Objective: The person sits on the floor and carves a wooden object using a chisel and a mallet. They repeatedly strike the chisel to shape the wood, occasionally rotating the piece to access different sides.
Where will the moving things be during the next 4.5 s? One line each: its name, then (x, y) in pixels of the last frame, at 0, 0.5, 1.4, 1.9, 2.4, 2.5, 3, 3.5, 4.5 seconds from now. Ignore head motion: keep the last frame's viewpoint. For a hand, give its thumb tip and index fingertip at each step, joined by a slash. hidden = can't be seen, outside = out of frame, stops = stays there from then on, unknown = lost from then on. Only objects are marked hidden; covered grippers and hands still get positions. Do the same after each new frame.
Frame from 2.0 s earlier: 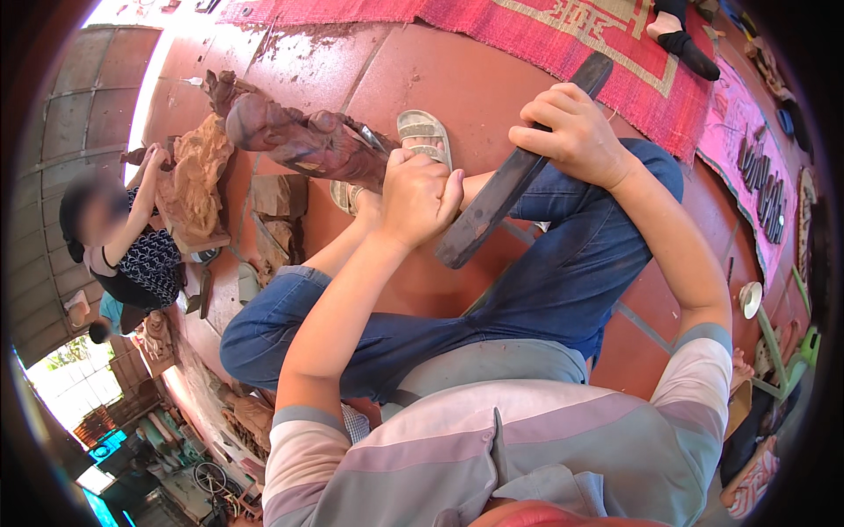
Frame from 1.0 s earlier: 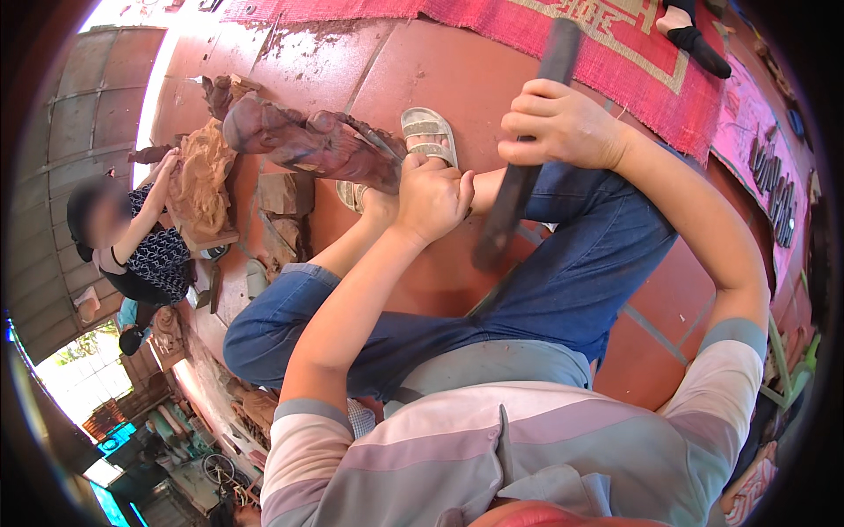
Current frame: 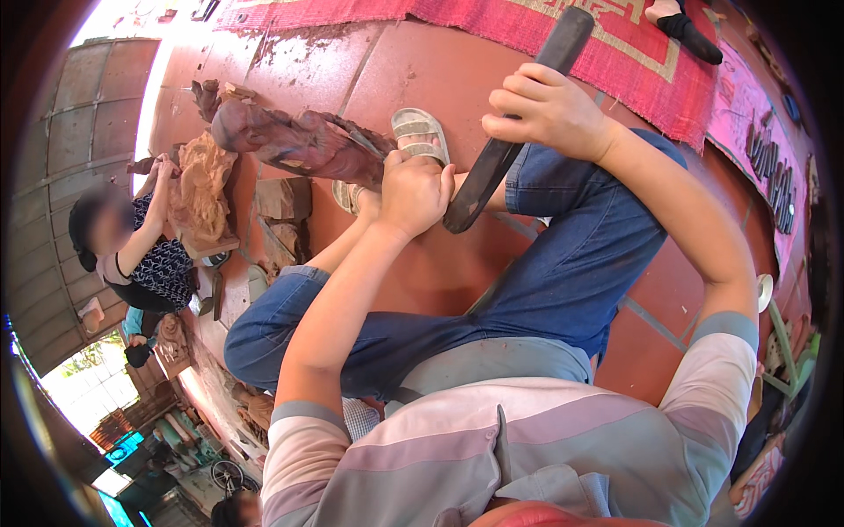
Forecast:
dark flat wooden mallet bar: (516, 124) (520, 118) (520, 138) (526, 135) (528, 141) (524, 142) (516, 167) (529, 138) (601, 76)
wooden-handled chisel: (385, 155) (380, 152) (387, 162) (385, 162) (438, 211) (435, 211) (435, 218) (434, 227) (469, 224)
left hand: (451, 169)/(442, 186) (445, 160)/(442, 176) (460, 183)/(448, 193) (451, 170)/(445, 186) (450, 186)/(456, 208) (449, 188)/(455, 209) (457, 189)/(453, 197) (426, 208)/(445, 207) (484, 229)/(465, 203)
right hand: (514, 133)/(506, 131) (523, 125)/(508, 121) (522, 134)/(509, 131) (528, 125)/(516, 122) (536, 124)/(521, 119) (534, 125)/(518, 121) (531, 141)/(516, 136) (544, 106)/(525, 98) (615, 91)/(609, 63)

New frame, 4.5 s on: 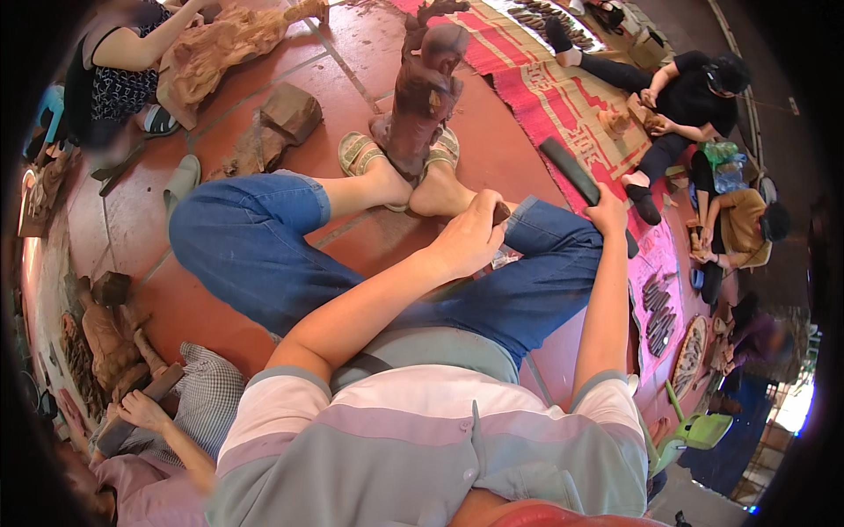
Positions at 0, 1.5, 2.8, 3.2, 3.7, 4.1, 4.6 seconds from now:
dark flat wooden mallet bar: (589, 192) (589, 178) (466, 227) (450, 224) stops
wooden-handled chisel: (491, 221) (272, 123) (372, 191) (363, 192) (382, 195) (372, 189) (360, 177)
left hand: (504, 228)/(496, 206) (280, 154)/(307, 120) (400, 198)/(425, 162) (393, 195)/(418, 167) (389, 199)/(387, 145) (386, 199)/(375, 145) (376, 189)/(368, 149)
right hand: (590, 206)/(596, 189) (586, 171)/(586, 165) (473, 241)/(464, 220) (454, 230)/(455, 213) (427, 175)/(422, 176) (413, 170)/(407, 173) (400, 173)/(394, 171)

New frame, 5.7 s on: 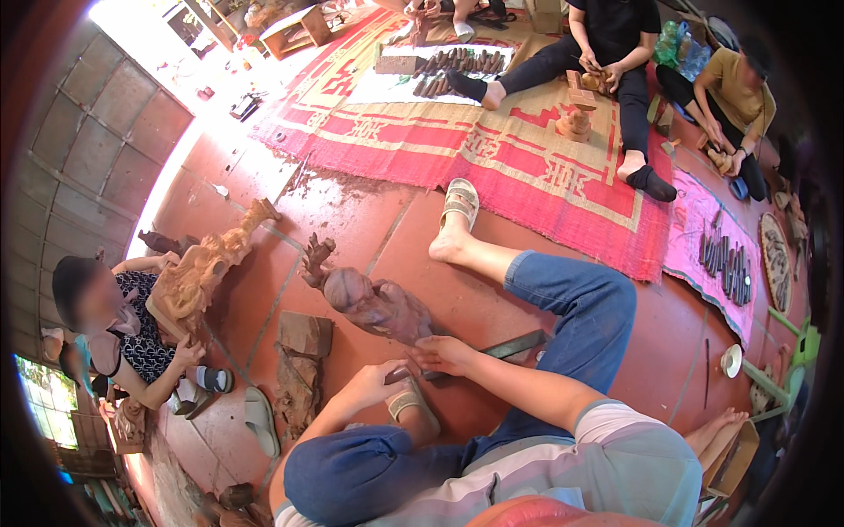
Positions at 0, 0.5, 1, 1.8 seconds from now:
wooden-handled chisel: (388, 378) (436, 354) (468, 319) (462, 326)
left hand: (405, 384)/(403, 355) (457, 361)/(454, 328) (253, 276)/(254, 249) (344, 308)/(336, 266)
right hand: (418, 343)/(415, 344) (433, 391)/(419, 378) (468, 315)/(447, 330) (458, 320)/(442, 332)

